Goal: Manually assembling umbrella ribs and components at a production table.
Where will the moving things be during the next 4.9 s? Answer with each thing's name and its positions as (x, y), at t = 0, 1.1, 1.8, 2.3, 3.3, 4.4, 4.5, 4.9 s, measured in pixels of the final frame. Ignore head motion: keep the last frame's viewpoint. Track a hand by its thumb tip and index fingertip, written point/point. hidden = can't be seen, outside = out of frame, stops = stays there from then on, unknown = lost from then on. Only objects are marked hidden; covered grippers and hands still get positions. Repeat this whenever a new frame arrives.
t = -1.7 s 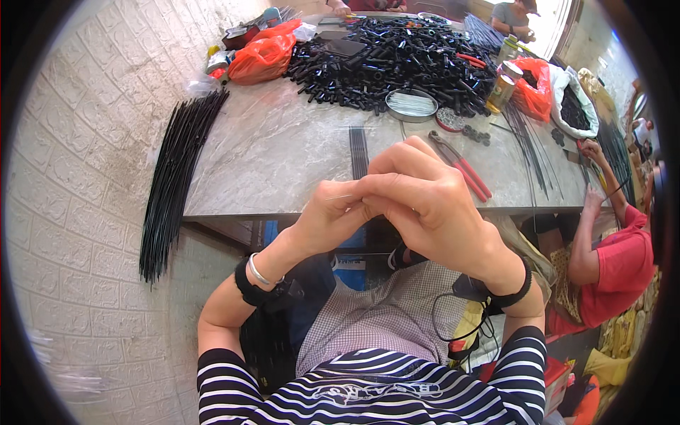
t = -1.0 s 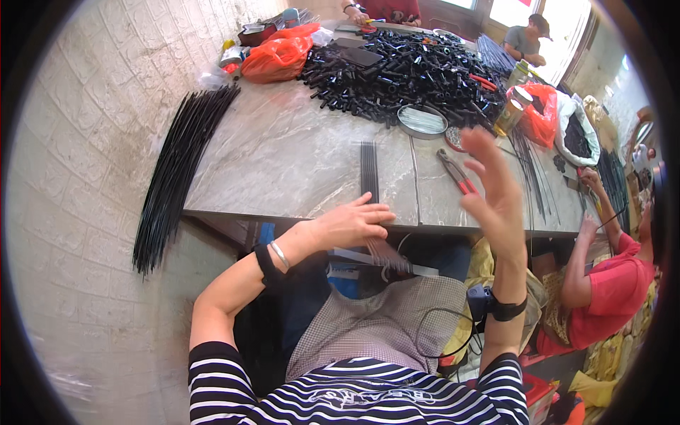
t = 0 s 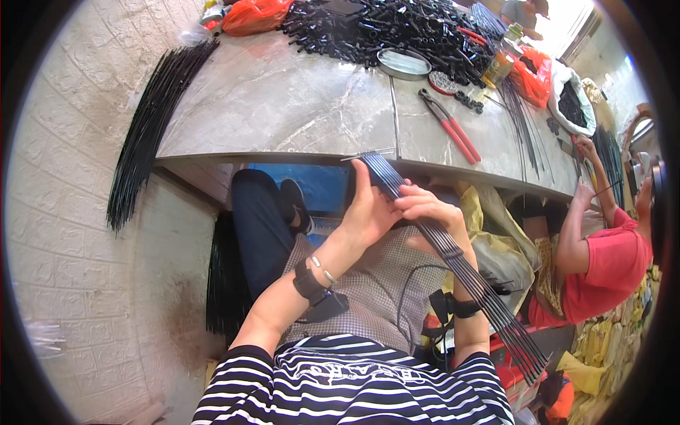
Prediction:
bundle of hinged black umbrella ribs threaded with wire: (448, 251) (353, 174) (372, 160) (366, 140) (362, 134) (362, 187) stops
left hand: (353, 162)/(405, 182) (374, 98)/(367, 101) (386, 146)/(393, 152) (376, 149)/(384, 160) (369, 145)/(378, 163) (371, 164)/(373, 173) (369, 165)/(369, 170) (362, 174)/(354, 172)
right hand: (403, 246)/(405, 214) (335, 196)/(331, 199) (349, 219)/(340, 224) (394, 135)/(394, 134) (377, 97)/(383, 81) (358, 199)/(355, 192) stops

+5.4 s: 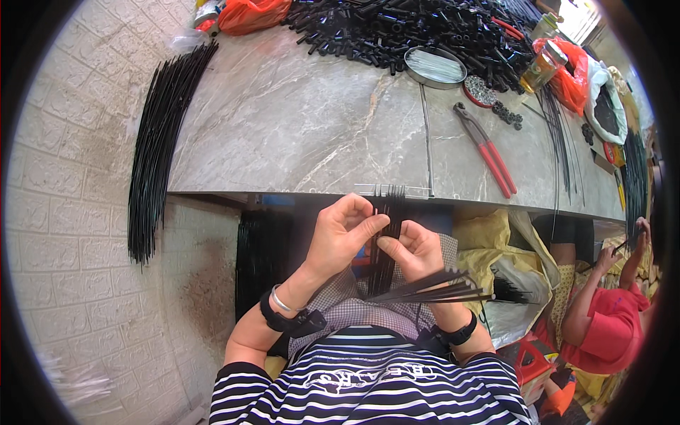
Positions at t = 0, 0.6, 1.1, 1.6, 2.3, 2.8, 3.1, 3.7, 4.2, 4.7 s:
bundle of hinged black umbrella ribs threaded with wire: (385, 253) (388, 251) (396, 243) (392, 249) (388, 264) (380, 264) (380, 265) (378, 263) (375, 268) (372, 270)
black plastic umbrella runner: hidden hidden hidden (328, 124) (343, 182) (358, 189) (361, 190) (360, 191) (354, 195) (353, 201)
left hand: (383, 220)/(374, 216) (336, 129)/(332, 129) (313, 57)/(306, 54) (315, 123)/(320, 118) (340, 186)/(352, 178) (351, 190)/(369, 188) (352, 192)/(366, 190) (354, 195)/(366, 192) (357, 209)/(366, 193) (351, 214)/(365, 201)
right hand: (381, 242)/(380, 234) (380, 242)/(378, 233) (388, 237)/(387, 229) (385, 242)/(384, 231) (380, 255)/(379, 245) (370, 255)/(369, 247) (369, 256)/(368, 248) (367, 253)/(366, 246) (365, 258)/(364, 249) (360, 264)/(359, 256)

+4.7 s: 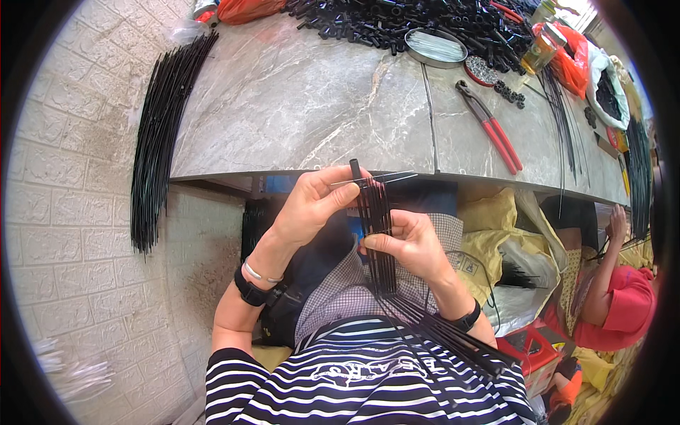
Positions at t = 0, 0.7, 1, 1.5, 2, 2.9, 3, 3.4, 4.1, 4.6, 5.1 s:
bundle of hinged black umbrella ribs threaded with wire: (379, 246) (378, 252) (379, 255) (378, 261) (375, 260) (413, 195) (409, 200) (379, 213) (362, 222) (346, 231) (334, 239)
black plastic umbrella runner: (358, 175) (357, 180) (358, 181) (353, 192) (352, 193) (428, 145) (422, 148) (397, 170) (374, 175) (351, 181) (335, 197)
left hand: (357, 189)/(370, 175) (353, 195)/(362, 176) (351, 195)/(362, 176) (343, 202)/(359, 185) (345, 205)/(357, 187) (400, 150)/(399, 122) (405, 168)/(407, 132) (368, 162)/(384, 151) (355, 173)/(365, 156) (354, 212)/(358, 176) (340, 225)/(347, 200)
right hand: (367, 242)/(366, 234) (366, 245)/(365, 238) (373, 221)/(371, 211) (369, 229)/(364, 226) (368, 229)/(363, 226) (423, 184)/(422, 179) (414, 187)/(415, 181) (387, 212)/(392, 206) (371, 218)/(380, 217) (356, 226)/(357, 216) (347, 239)/(354, 234)

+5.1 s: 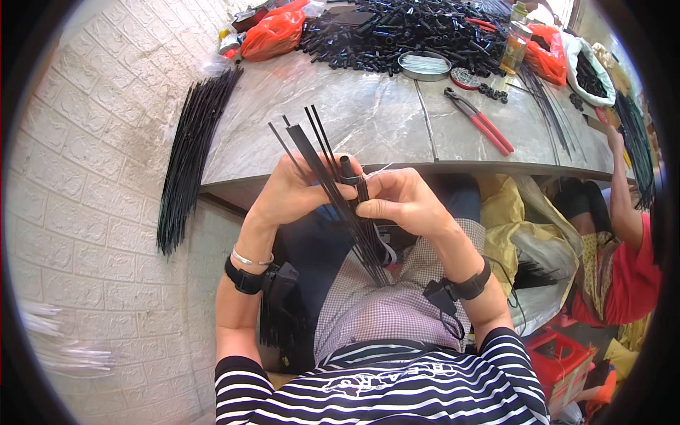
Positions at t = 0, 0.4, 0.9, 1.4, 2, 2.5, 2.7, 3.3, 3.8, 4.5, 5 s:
bundle of hinged black umbrella ribs threaded with wire: (348, 210) (349, 208) (356, 208) (356, 210) (356, 202) (357, 204) (360, 203) (359, 205) (355, 205) (351, 211) (351, 211)
black plastic umbrella runner: (347, 172) (350, 168) (357, 170) (356, 170) (358, 160) (359, 160) (361, 160) (357, 163) (357, 160) (347, 171) (347, 170)
left hand: (352, 194)/(357, 174) (356, 192)/(360, 171) (370, 195)/(371, 174) (368, 201)/(370, 172) (367, 181)/(366, 144) (365, 180)/(368, 153) (368, 180)/(370, 152) (364, 181)/(363, 153) (359, 179)/(359, 147) (349, 189)/(354, 157) (351, 189)/(354, 157)
right hand: (359, 211)/(366, 208) (361, 206)/(362, 201) (372, 211)/(369, 199) (369, 212)/(370, 199) (374, 196)/(372, 190) (372, 193)/(373, 190) (374, 195)/(378, 189) (372, 197)/(376, 192) (372, 197)/(372, 190) (369, 202)/(369, 196) (370, 204)/(369, 196)

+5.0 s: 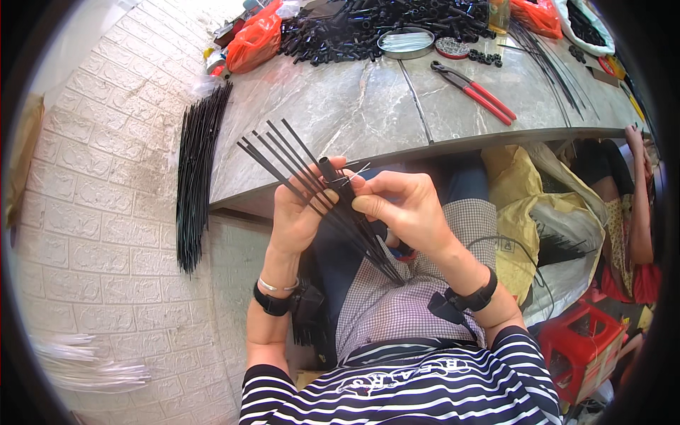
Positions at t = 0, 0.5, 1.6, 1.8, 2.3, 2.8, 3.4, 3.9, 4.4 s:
bundle of hinged black umbrella ribs threaded with wire: (340, 212) (344, 207) (252, 194) (202, 212) (333, 148) (357, 131) (344, 136) (334, 144) (336, 155)
black plastic umbrella runner: (329, 172) (332, 164) (236, 170) (140, 173) (330, 128) (356, 119) (341, 127) (334, 135) (335, 146)
red-handled pincers: (473, 90) (473, 90) (473, 90) (473, 90) (473, 90) (473, 90) (471, 85) (402, 179) (404, 186)
left hand: (336, 191)/(336, 157) (332, 182)/(331, 149) (203, 191)/(279, 143) (108, 196)/(172, 129) (283, 145)/(341, 83) (343, 138)/(365, 97) (341, 134)/(360, 133) (315, 139)/(358, 133) (315, 152)/(361, 140)
right hand: (359, 203)/(357, 194) (356, 196)/(356, 185) (373, 206)/(366, 184) (383, 209)/(371, 195) (358, 175)/(357, 117) (375, 143)/(374, 126) (475, 103)/(479, 89) (438, 196)/(416, 197) (442, 200)/(420, 211)

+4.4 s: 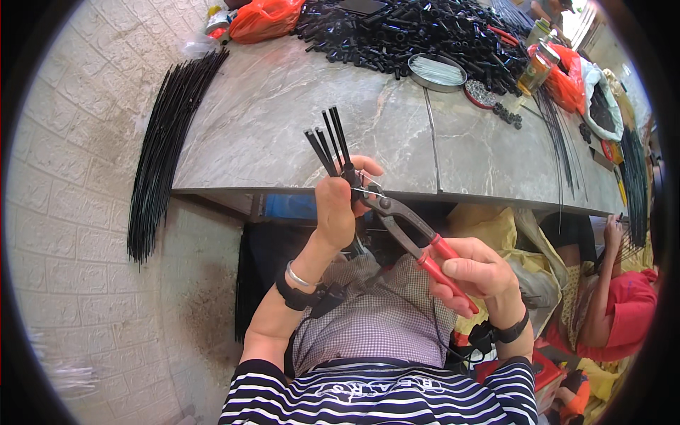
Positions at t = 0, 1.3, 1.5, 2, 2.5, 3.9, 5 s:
bundle of hinged black umbrella ribs threaded with wire: (348, 186) (365, 188) (364, 191) (365, 191) (368, 199) (358, 196) (401, 199)
black plastic umbrella runner: (351, 175) (375, 178) (372, 182) (372, 182) (376, 189) (360, 169) (404, 171)
red-handled pincers: (419, 244) (425, 240) (419, 248) (423, 246) (421, 248) (472, 157) (484, 163)
left hand: (333, 183)/(374, 171) (357, 171)/(389, 182) (356, 175)/(388, 188) (356, 174)/(387, 192) (363, 184)/(391, 194) (315, 156)/(389, 172) (403, 197)/(402, 145)
right hand: (450, 266)/(421, 266) (434, 267)/(434, 237) (437, 274)/(430, 283) (428, 272)/(424, 229) (424, 269)/(424, 253) (471, 178)/(481, 155) (408, 242)/(399, 193)

